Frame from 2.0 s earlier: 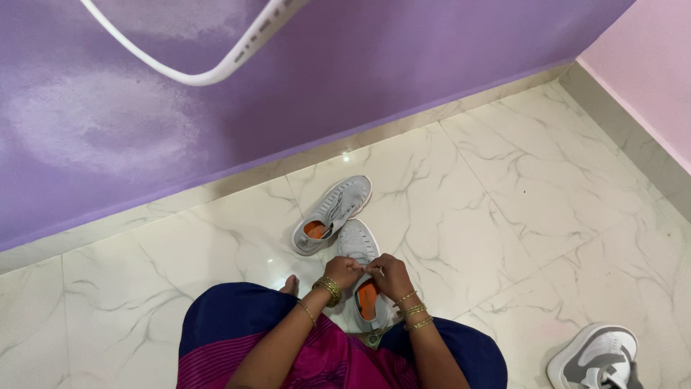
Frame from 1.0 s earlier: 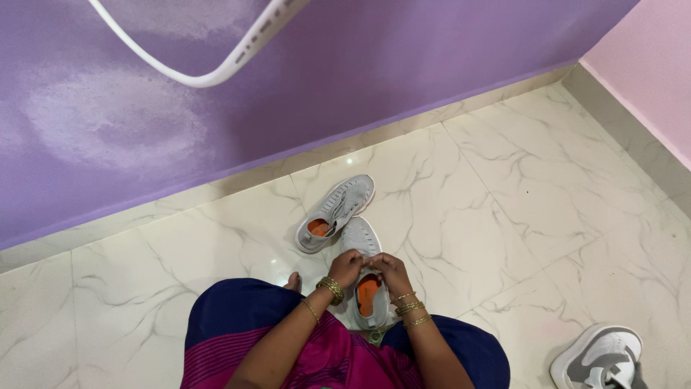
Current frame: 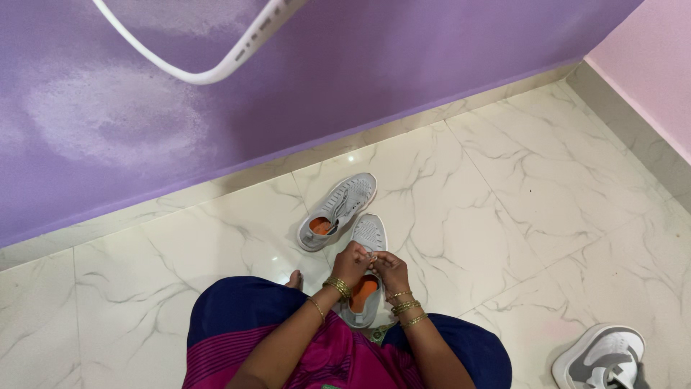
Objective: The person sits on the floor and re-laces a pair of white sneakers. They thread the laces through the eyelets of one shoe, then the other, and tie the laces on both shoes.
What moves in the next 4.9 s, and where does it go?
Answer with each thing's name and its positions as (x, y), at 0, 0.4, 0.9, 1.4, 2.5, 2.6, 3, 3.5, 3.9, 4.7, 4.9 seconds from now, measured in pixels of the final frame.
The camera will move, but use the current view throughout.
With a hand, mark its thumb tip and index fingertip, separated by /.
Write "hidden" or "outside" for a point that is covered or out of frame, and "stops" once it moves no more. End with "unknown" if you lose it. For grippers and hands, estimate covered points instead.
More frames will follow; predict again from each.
light grey shoelace: (371, 256) (365, 257) (362, 256) (361, 260) (355, 262) (355, 262) (360, 258) (359, 254) (360, 260) stops
left hand: (369, 259)/(363, 255) (365, 258)/(362, 260) (362, 261)/(357, 259) (356, 258)/(351, 260) (353, 249)/(345, 253) (352, 249)/(346, 252) (359, 249)/(350, 255) (361, 243)/(357, 258) (365, 257)/(360, 258) (360, 249)/(349, 239) (354, 244)/(347, 233)
right hand: (374, 264)/(372, 255) (369, 262)/(367, 255) (366, 262)/(367, 257) (362, 268)/(364, 257) (361, 278)/(363, 273) (361, 279)/(363, 275) (360, 277)/(365, 272) (359, 274)/(358, 269) (351, 284)/(356, 281) (348, 293)/(353, 291) (350, 282)/(354, 282)

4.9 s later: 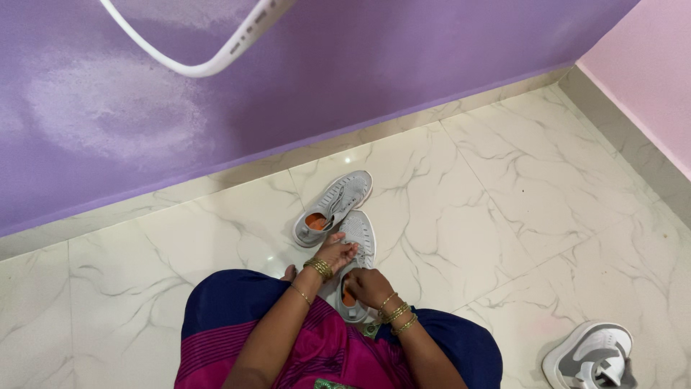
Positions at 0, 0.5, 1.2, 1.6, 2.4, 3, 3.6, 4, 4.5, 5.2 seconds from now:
light grey sneaker with orange insole: (354, 266) (352, 265) (350, 267) (348, 267) (348, 267) (348, 268) (349, 268) (356, 260) (390, 232) (393, 239)
light grey sneaker with orange insole: (333, 207) (333, 207) (333, 207) (333, 207) (333, 207) (333, 207) (333, 207) (333, 207) (324, 219) (339, 263)
light grey shoelace: (354, 263) (351, 261) (351, 252) (346, 271) (347, 273) (347, 275) (394, 224) stops
left hand: (350, 245)/(344, 233) (347, 244)/(342, 231) (355, 252)/(352, 242) (358, 249)/(348, 239) (357, 246)/(350, 243) (358, 245)/(350, 241) (348, 251)/(336, 237) (335, 246)/(336, 236) (314, 259)/(316, 241) (325, 273)/(325, 267)
right hand: (346, 282)/(350, 282) (342, 272)/(348, 284) (337, 286)/(342, 279) (332, 305)/(348, 302) (334, 303)/(348, 303) (333, 305)/(347, 302) (347, 281)/(369, 275) (375, 269)/(376, 261) (418, 251)/(426, 244) (369, 267)/(380, 261)

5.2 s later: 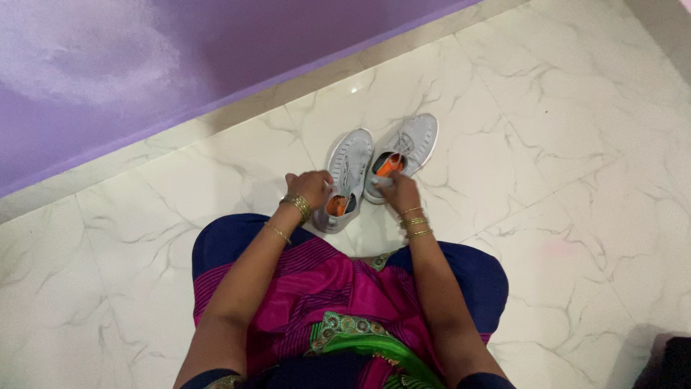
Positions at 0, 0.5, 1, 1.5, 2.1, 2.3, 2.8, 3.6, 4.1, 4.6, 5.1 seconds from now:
light grey sneaker with orange insole: (344, 182) (341, 167) (349, 172) (350, 172) (347, 173) (339, 170) stops
light grey shoelace: (348, 176) (348, 176) (348, 176) (344, 185) (344, 182) (336, 163) (341, 172) (321, 151) (304, 169) (332, 178) (335, 176)
left hand: (330, 192)/(330, 186) (333, 193)/(325, 175) (329, 187)/(327, 176) (334, 200)/(333, 201) (337, 192)/(328, 191) (333, 160)/(335, 166) (343, 165)/(349, 172) (299, 128)/(308, 141) (290, 129)/(296, 139) (324, 143)/(328, 154) (316, 139)/(318, 151)
right hand: (376, 186)/(388, 179) (381, 179)/(381, 170) (352, 206)/(353, 200) (351, 205)/(352, 196) (354, 200)/(357, 191) (375, 185)/(374, 179) (349, 195)/(348, 181) (390, 168)/(386, 175) (412, 166)/(409, 166) (346, 198)/(344, 183) (363, 191)/(360, 179)

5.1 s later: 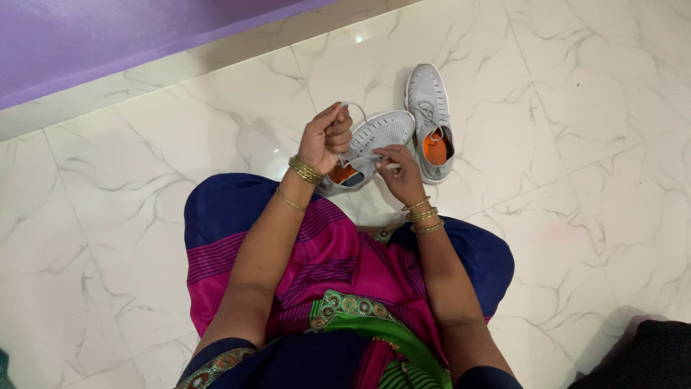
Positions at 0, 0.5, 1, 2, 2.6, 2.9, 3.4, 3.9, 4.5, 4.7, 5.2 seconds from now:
light grey shoelace: (357, 156) (374, 153) (358, 148) (342, 130) (387, 166) (391, 170) (381, 152) (381, 163) (393, 159) stops
left hand: (336, 106)/(337, 121) (369, 133)/(369, 146) (351, 116)/(359, 120) (293, 82)/(298, 74) (366, 148)/(366, 131) (388, 180)/(396, 161) (379, 145)/(382, 142) (384, 148)/(386, 144) (389, 156)/(390, 154) (390, 159)/(391, 160) (390, 166)/(395, 158)
right hand: (377, 167)/(375, 154) (379, 159)/(374, 154) (361, 176)/(356, 173) (384, 162)/(378, 163) (398, 154)/(385, 156) (397, 154)/(386, 154) (397, 154)/(386, 157) (388, 168)/(390, 163) (397, 161)/(399, 156) (396, 162)/(403, 149) (399, 161)/(401, 157)

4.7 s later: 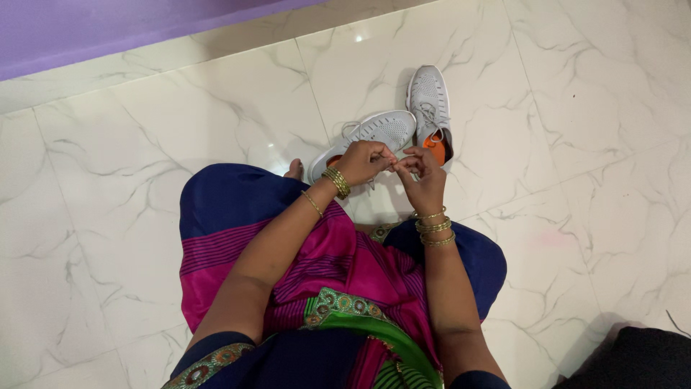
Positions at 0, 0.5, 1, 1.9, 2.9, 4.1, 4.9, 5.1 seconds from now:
light grey sneaker with orange insole: (363, 147) (363, 147) (363, 147) (363, 147) (359, 147) (341, 148) (328, 168) (329, 172)
light grey shoelace: (394, 163) (395, 163) (435, 143) (446, 149) (423, 169) (415, 169) (373, 198) (376, 193)
left hand: (390, 161)/(391, 163) (389, 169)/(395, 161) (337, 128)/(350, 124) (338, 121)/(334, 121) (373, 149)/(365, 150) (339, 139)/(325, 110) (329, 185)/(323, 173) (330, 185)/(325, 169)
right hand: (396, 166)/(404, 153) (399, 164)/(401, 161) (519, 154)/(518, 159) (563, 178)/(559, 180) (433, 174)/(433, 171) (410, 167)/(413, 166) (352, 188)/(350, 183) (355, 190)/(352, 184)

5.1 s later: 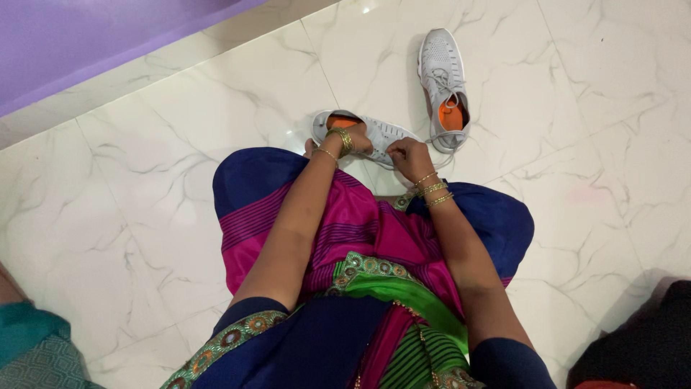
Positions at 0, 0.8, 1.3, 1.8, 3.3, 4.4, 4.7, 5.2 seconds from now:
light grey sneaker with orange insole: (366, 138) (371, 137) (373, 139) (373, 144) (383, 147) stops
light grey shoelace: (415, 155) (389, 159) (387, 159) (395, 144) (419, 147) (407, 150) (407, 149) (412, 139)
left hand: (368, 152)/(361, 138) (380, 156)/(371, 140) (379, 158)/(370, 146) (385, 163)/(374, 147) (381, 156)/(376, 147) (382, 156)/(378, 149) (382, 157)/(374, 150) (382, 159)/(381, 148)
right hand: (393, 154)/(390, 149) (394, 153)/(392, 151) (390, 156)/(389, 152) (399, 141)/(400, 138) (428, 138)/(437, 130) (410, 142)/(413, 135) (408, 141)/(411, 134) (421, 124)/(420, 124)

